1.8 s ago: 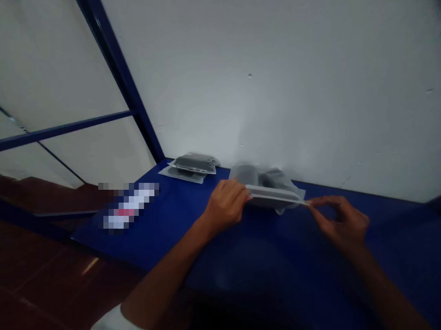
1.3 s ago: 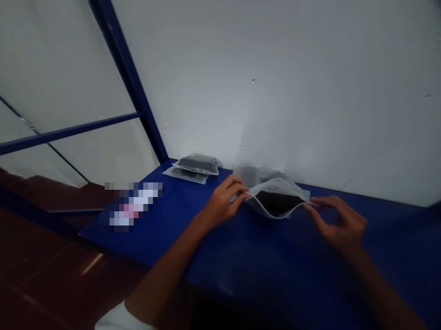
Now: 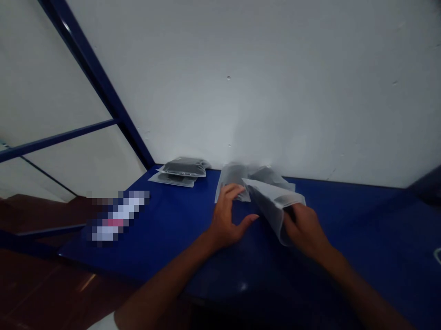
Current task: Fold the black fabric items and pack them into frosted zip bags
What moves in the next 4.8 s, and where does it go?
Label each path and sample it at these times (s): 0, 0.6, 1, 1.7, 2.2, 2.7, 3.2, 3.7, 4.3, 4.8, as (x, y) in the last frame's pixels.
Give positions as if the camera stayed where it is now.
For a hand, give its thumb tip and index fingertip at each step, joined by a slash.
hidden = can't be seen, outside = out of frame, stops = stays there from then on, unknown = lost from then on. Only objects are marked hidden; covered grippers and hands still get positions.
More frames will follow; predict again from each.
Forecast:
frosted zip bag: (272, 205) (267, 214) (263, 201) (247, 207) (248, 212) (248, 206) (250, 215) (253, 217) (272, 265) (284, 280)
black fabric item: (273, 211) (271, 213) (283, 199) (280, 201) (276, 208) (275, 211) (264, 228) (267, 244) (270, 263) (283, 280)
left hand: (256, 217)/(245, 190) (242, 195)/(237, 210) (228, 184)/(231, 191) (223, 182)/(227, 185) (234, 189)/(228, 176) (233, 199)/(241, 184) (247, 223)/(252, 221) (253, 228)/(260, 228) (253, 210)/(248, 215) (263, 222)/(262, 229)
right hand: (280, 209)/(274, 206) (269, 208)/(267, 196) (284, 197)/(283, 181) (280, 199)/(282, 183) (275, 213)/(274, 204) (278, 221)/(272, 204) (274, 231)/(257, 217) unknown

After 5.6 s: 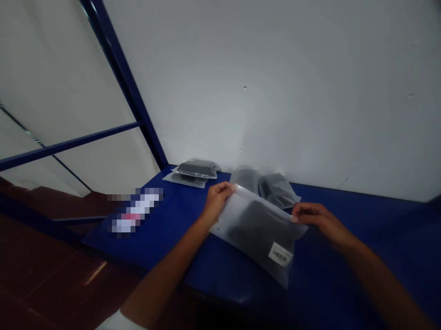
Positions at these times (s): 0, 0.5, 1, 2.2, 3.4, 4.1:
frosted zip bag: (259, 231) (254, 220) (253, 211) (201, 193) stops
black fabric item: (260, 231) (256, 220) (254, 211) (207, 192) stops
frosted zip bag: (278, 190) (278, 190) (278, 190) (296, 191) (294, 215) (269, 202)
black fabric item: (276, 188) (276, 188) (276, 188) (297, 192) (302, 211) (277, 194)
left hand: (237, 187)/(234, 191) (238, 185)/(234, 190) (239, 198)/(239, 192) (258, 211)/(256, 185) (275, 215)/(283, 203) (289, 199)/(289, 200)
right hand: (291, 216)/(296, 222) (281, 222)/(281, 221) (286, 207)/(282, 209) (326, 191)/(322, 191) (302, 199)/(288, 205) (294, 203)/(293, 200)

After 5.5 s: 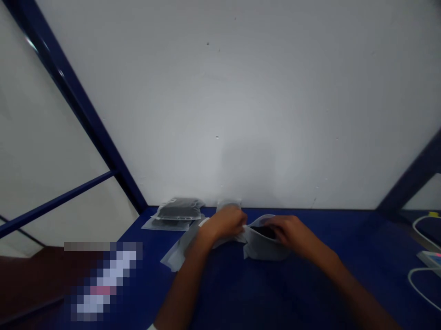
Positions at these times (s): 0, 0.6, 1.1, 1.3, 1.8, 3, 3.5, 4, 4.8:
frosted zip bag: (266, 241) (268, 243) (280, 235) (280, 227) stops
black fabric item: (265, 238) (264, 241) (300, 195) (285, 196) (270, 204) (261, 197) (277, 199) (274, 201) (259, 233)
left hand: (242, 229)/(242, 231) (240, 224)/(240, 226) (241, 234)/(242, 238) (252, 214)/(252, 207) (262, 214)/(268, 194) (243, 202)/(240, 188) (245, 204)/(252, 195) unknown
right hand: (275, 231)/(262, 231) (262, 237)/(254, 238) (297, 182)/(295, 176) (284, 184)/(282, 178) (275, 195)/(275, 186) (268, 192)/(267, 188) (292, 187)/(284, 178) (294, 186)/(289, 184) (288, 230)/(286, 226)

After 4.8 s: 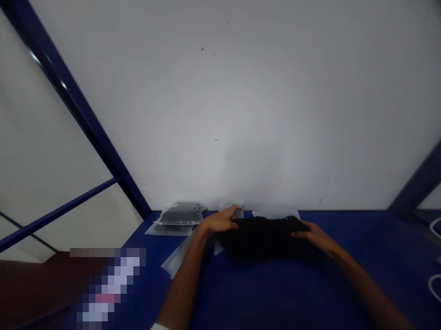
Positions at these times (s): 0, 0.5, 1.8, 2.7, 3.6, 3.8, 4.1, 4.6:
frosted zip bag: (276, 214) (276, 214) (276, 214) (285, 231) (289, 258) (287, 257) (279, 251) (272, 225)
black fabric item: (263, 237) (274, 241) (274, 244) (324, 216) (319, 217) (315, 219) (319, 218) (316, 232)
left hand: (237, 231)/(243, 213) (253, 217)/(250, 209) (273, 244)/(266, 221) (266, 243)/(269, 247) outside/(330, 296) (325, 302)/(311, 287) (303, 283)/(299, 279) (276, 252)/(279, 248)
right hand: (293, 233)/(291, 230) (294, 238)/(293, 233) (280, 239)/(278, 230) (321, 215)/(321, 207) (316, 217)/(317, 209) (312, 218)/(313, 210) (315, 219)/(317, 209) (311, 238)/(309, 219)

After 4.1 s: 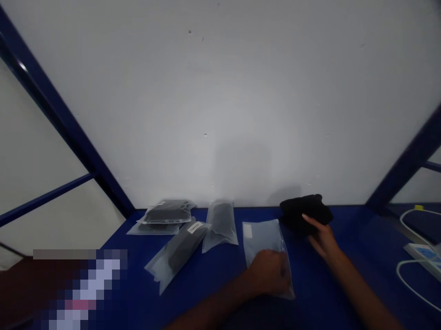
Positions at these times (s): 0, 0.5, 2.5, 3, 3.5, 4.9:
frosted zip bag: (267, 247) (259, 223) (264, 212) (267, 230) (262, 227) (288, 223)
black fabric item: (305, 214) (302, 227) (279, 242) (272, 239) (266, 237) (283, 223)
left hand: (288, 277)/(285, 273) (264, 248)/(267, 245) (271, 242)/(289, 231) (309, 282)/(302, 284) (296, 263)/(295, 261) (271, 231)/(263, 223)
right hand: (301, 215)/(303, 205) (297, 233)/(295, 215) (281, 238)/(274, 225) unknown

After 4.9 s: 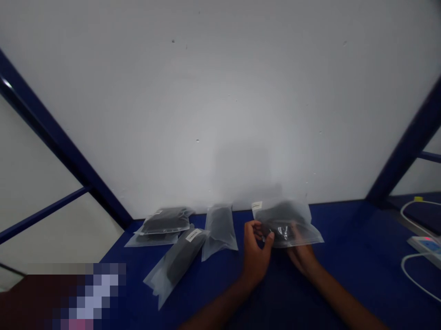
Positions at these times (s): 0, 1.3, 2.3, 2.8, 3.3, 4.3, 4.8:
frosted zip bag: (287, 225) (290, 233) (284, 228) (283, 225) (283, 225) (283, 226) (270, 229)
black fabric item: (283, 225) (284, 232) (282, 231) (286, 229) (283, 228) (281, 229) (269, 230)
left hand: (271, 234)/(262, 226) (280, 240)/(276, 251) (272, 235)/(273, 250) (270, 238)/(268, 246) (269, 239)/(266, 246) (267, 237)/(264, 245) (247, 224)/(247, 230)
right hand: (290, 220)/(283, 220) (277, 236)/(274, 223) (280, 237)/(275, 237) (272, 243)/(267, 241) (272, 241)/(271, 242) (276, 242)/(273, 237) (296, 240)/(289, 236)

